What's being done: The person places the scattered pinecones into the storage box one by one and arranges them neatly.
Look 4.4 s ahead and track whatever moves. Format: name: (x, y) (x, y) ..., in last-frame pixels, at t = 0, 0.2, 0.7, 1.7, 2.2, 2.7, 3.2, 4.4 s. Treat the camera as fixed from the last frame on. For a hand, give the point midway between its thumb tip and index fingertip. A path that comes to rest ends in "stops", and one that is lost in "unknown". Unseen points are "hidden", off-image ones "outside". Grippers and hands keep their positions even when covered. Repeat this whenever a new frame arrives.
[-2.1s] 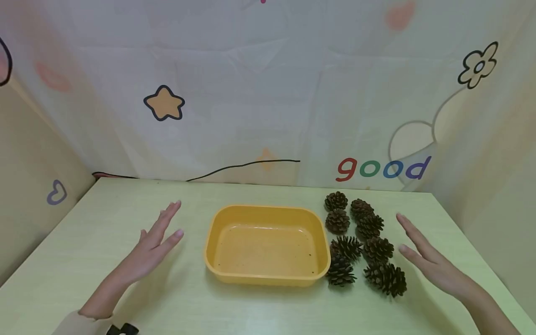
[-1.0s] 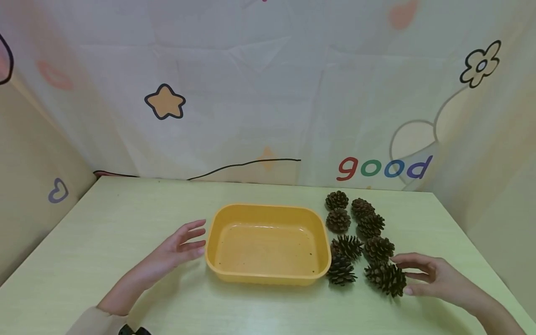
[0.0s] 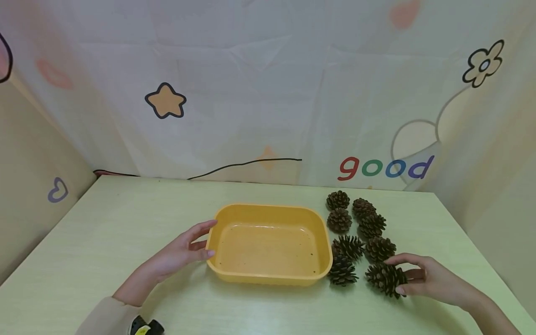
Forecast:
large dark pinecone: (386, 279) (386, 280) (385, 281) (364, 264) (341, 255) (317, 250) (296, 246) (247, 249)
right hand: (385, 268) (386, 269) (385, 269) (366, 254) (345, 247) (322, 242) (303, 238) (255, 240)

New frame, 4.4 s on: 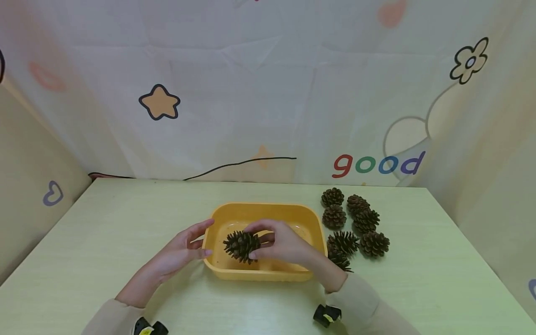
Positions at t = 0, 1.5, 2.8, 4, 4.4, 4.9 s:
large dark pinecone: (243, 247) (228, 257) stops
right hand: (251, 238) (236, 249) (263, 233) (345, 223) (372, 223) (385, 231)

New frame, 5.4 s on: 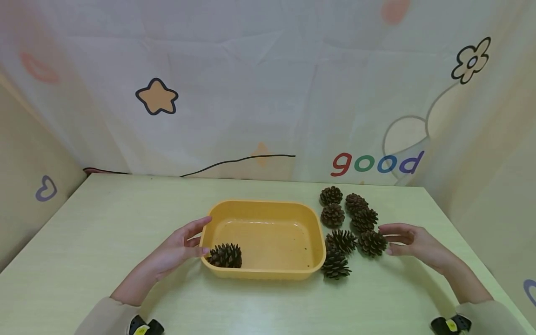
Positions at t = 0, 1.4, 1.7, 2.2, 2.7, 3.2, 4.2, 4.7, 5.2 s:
round dark pinecone: (372, 244) (377, 241) (377, 237) (363, 229) (333, 224) (308, 222) (249, 230) (232, 228) (227, 231)
right hand: (378, 234) (376, 233) (376, 230) (363, 224) (335, 219) (312, 216) (257, 223) (241, 223) (236, 225)

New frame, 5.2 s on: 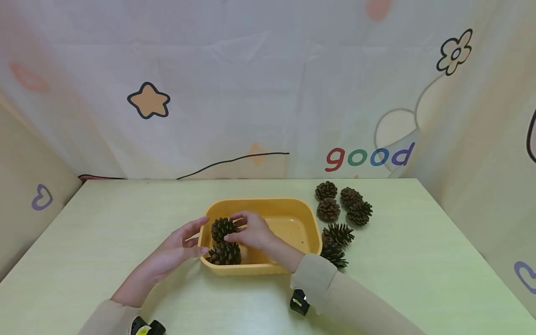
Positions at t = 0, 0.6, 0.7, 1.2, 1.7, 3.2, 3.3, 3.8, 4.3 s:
right hand: (233, 224) (230, 227) (229, 226) (247, 215) (273, 211) (363, 197) (364, 197) (358, 204) (357, 206)

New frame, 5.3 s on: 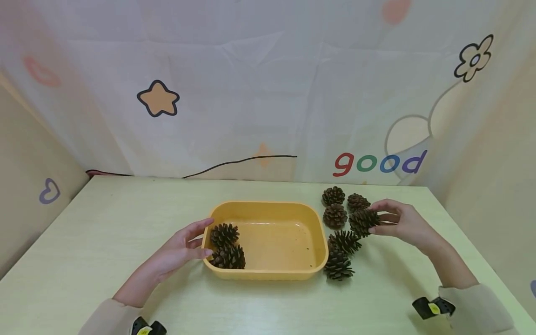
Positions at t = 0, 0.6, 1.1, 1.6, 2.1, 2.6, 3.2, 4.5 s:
oval dark pinecone: (364, 222) (339, 225) (304, 235) (282, 245) (265, 253) (261, 256) (265, 259) (259, 258)
right hand: (365, 216) (341, 219) (309, 227) (287, 237) (272, 247) (264, 247) (272, 252) (266, 252)

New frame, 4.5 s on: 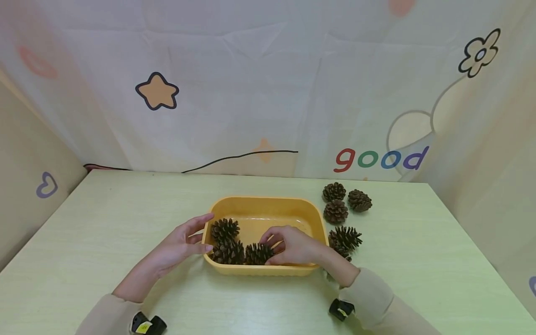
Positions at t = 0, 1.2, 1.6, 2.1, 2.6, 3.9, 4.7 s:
right hand: (267, 248) (319, 216) (344, 205) (361, 193) (358, 193) (357, 195) (361, 193)

